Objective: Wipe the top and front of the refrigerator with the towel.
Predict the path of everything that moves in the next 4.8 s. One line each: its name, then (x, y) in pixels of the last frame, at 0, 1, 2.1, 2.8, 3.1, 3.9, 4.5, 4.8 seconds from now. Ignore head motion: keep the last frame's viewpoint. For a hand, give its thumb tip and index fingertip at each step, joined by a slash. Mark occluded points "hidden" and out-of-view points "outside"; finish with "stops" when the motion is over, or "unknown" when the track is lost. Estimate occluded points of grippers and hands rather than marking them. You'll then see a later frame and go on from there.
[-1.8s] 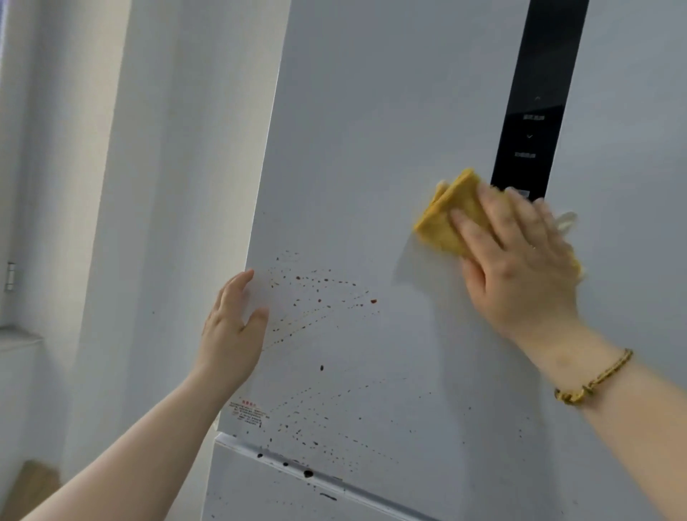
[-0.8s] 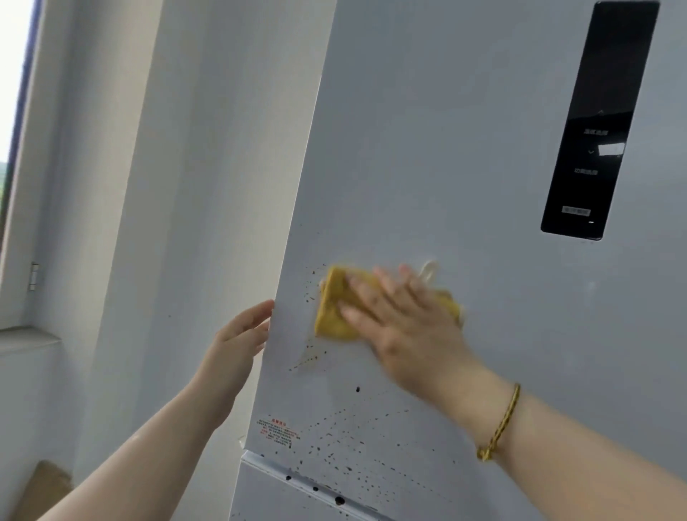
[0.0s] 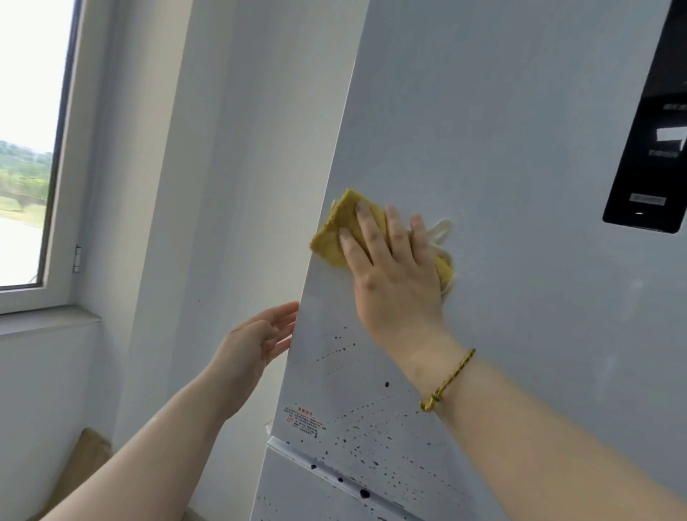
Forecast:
yellow towel with white trim: (370, 238) (339, 380) (448, 497) (578, 519) (656, 515) outside outside outside
left hand: (274, 336)/(304, 308) (286, 305)/(319, 309) (411, 428)/(373, 336) (519, 462)/(477, 400) (549, 467)/(495, 395) outside/(604, 460) outside/(601, 460) outside
right hand: (367, 263)/(358, 232) (338, 404)/(323, 370) (459, 501)/(423, 466) outside/(536, 481) outside/(618, 485) outside outside outside

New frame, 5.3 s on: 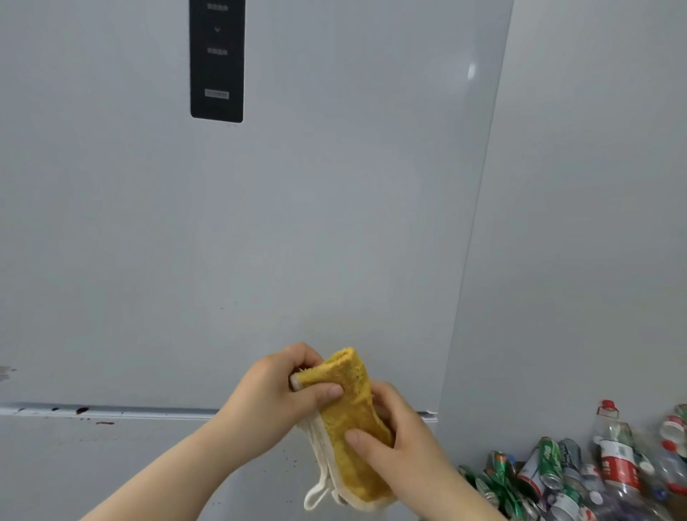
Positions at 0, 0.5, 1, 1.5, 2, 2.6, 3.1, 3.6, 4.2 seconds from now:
yellow towel with white trim: (349, 428) (396, 224) (364, 339) (410, 248) (313, 322) (216, 374) (141, 295) (86, 203) (16, 227)
left hand: (339, 383)/(325, 381) (302, 322)/(297, 273) (270, 312)/(252, 274) (279, 313)/(260, 275) (145, 314)/(124, 265) (85, 334)/(68, 295) outside outside outside
right hand: (333, 430)/(341, 385) (411, 227)/(417, 189) (352, 361)/(347, 331) (413, 263)/(401, 229) (316, 322)/(290, 307) (216, 373)/(190, 360) (143, 315)/(117, 286) (92, 222)/(67, 178) (12, 243)/(2, 219)

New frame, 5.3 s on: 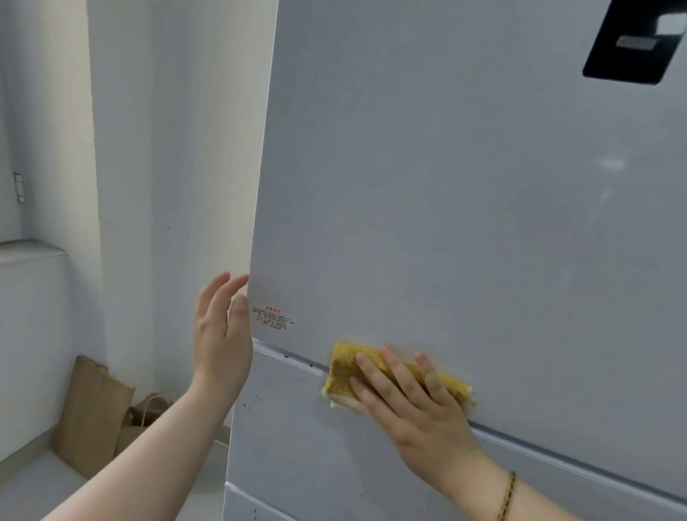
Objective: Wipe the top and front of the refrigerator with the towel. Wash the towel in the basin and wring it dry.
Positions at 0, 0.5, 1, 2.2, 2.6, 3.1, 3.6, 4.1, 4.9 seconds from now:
yellow towel with white trim: (381, 379) (548, 456) outside outside hidden hidden hidden hidden hidden
left hand: (239, 290)/(247, 271) (477, 400)/(457, 354) (522, 409)/(477, 360) outside unknown
right hand: (398, 389)/(365, 359) (550, 452)/(516, 427) outside outside unknown

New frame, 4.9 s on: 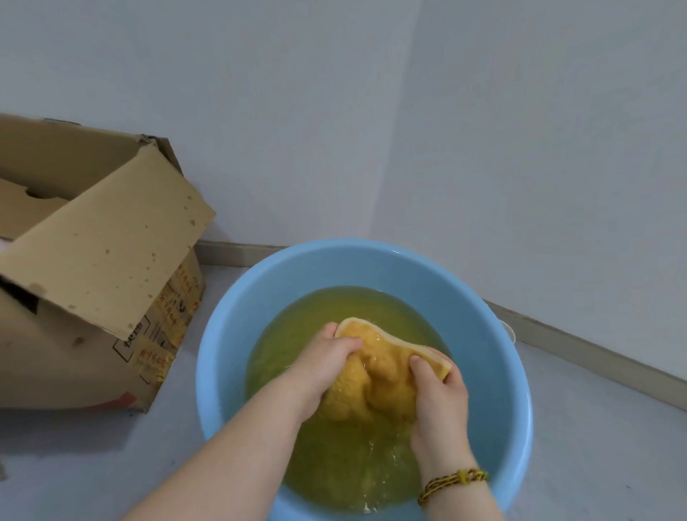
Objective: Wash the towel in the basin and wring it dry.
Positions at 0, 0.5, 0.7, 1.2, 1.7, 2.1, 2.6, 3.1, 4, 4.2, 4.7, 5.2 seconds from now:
yellow towel with white trim: (378, 374) (366, 366) (361, 376) (345, 431) (362, 349) (345, 355) (370, 392) (381, 368) (354, 357) (355, 361) (380, 371) (381, 350)
left hand: (361, 331)/(356, 325) (345, 315)/(369, 339) (347, 309)/(364, 322) (322, 379)/(300, 376) (371, 309)/(381, 319) (304, 294)/(345, 306) (397, 401)/(407, 382) (369, 357)/(381, 334) (353, 338)/(351, 320) (359, 347)/(356, 330) (376, 330)/(352, 285) (360, 359)/(369, 348)
right hand: (406, 351)/(411, 347) (357, 327)/(357, 360) (380, 308)/(380, 336) (375, 402)/(376, 403) (355, 349)/(349, 335) (335, 401)/(379, 317) (386, 335)/(381, 336) (378, 388)/(388, 382) (343, 385)/(352, 382) (336, 409)/(351, 396) (407, 360)/(398, 356) (407, 352)/(391, 335)

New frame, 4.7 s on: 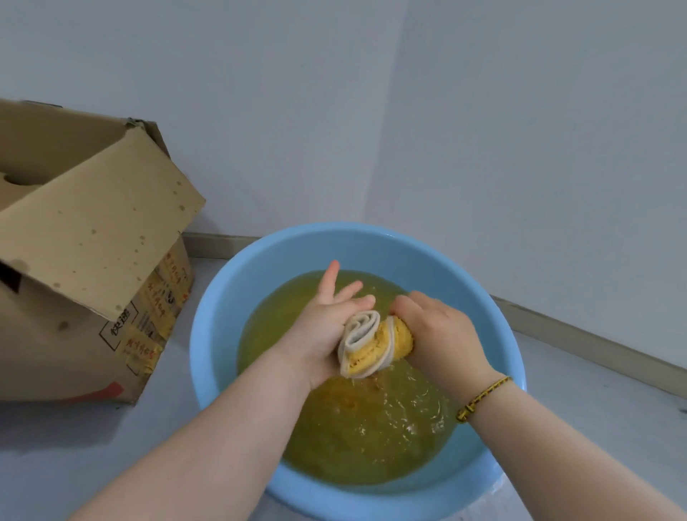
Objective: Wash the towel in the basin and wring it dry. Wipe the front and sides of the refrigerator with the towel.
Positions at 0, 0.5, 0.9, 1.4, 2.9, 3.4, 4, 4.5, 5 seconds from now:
yellow towel with white trim: (378, 342) (377, 324) (376, 333) (389, 325) hidden hidden hidden hidden hidden
left hand: (373, 299)/(348, 259) (356, 332)/(365, 323) (363, 310)/(363, 318) (389, 343)/(379, 324) unknown
right hand: (404, 330)/(395, 327) (403, 324)/(388, 308) (376, 340)/(383, 345) (384, 334)/(398, 276) unknown

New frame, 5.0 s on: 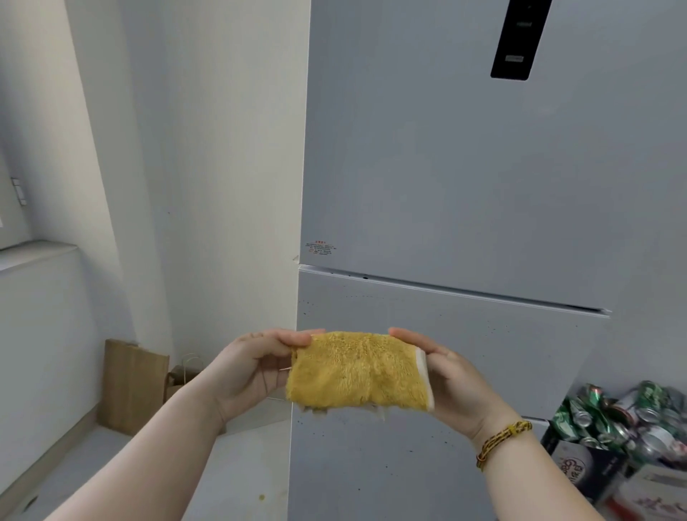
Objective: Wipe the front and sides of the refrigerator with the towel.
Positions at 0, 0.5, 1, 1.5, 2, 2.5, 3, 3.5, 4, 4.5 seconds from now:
yellow towel with white trim: (360, 372) (321, 392) (343, 373) (438, 296) (517, 260) (422, 274) (302, 290) (331, 287) (346, 293) (490, 300)
grey middle refrigerator door: (445, 344) (445, 344) (445, 344) (445, 344) (413, 345) (415, 356) (425, 362) (425, 364) (433, 364) (447, 378)
left hand: (303, 344)/(311, 349) (324, 374)/(321, 323) (321, 319)/(314, 301) (309, 271)/(310, 265) (302, 284)/(301, 278) (303, 295)/(302, 288) (298, 310)/(299, 305) (297, 318)/(297, 308) (324, 306)/(321, 309) (346, 314)/(335, 329)
right hand: (400, 354)/(383, 340) (314, 403)/(315, 361) (328, 354)/(331, 338) (433, 284)/(442, 278) (520, 254)/(538, 251) (413, 273)/(408, 260) (284, 301)/(290, 285) (315, 290)/(320, 277) (333, 295)/(333, 286) (484, 297)/(473, 299)

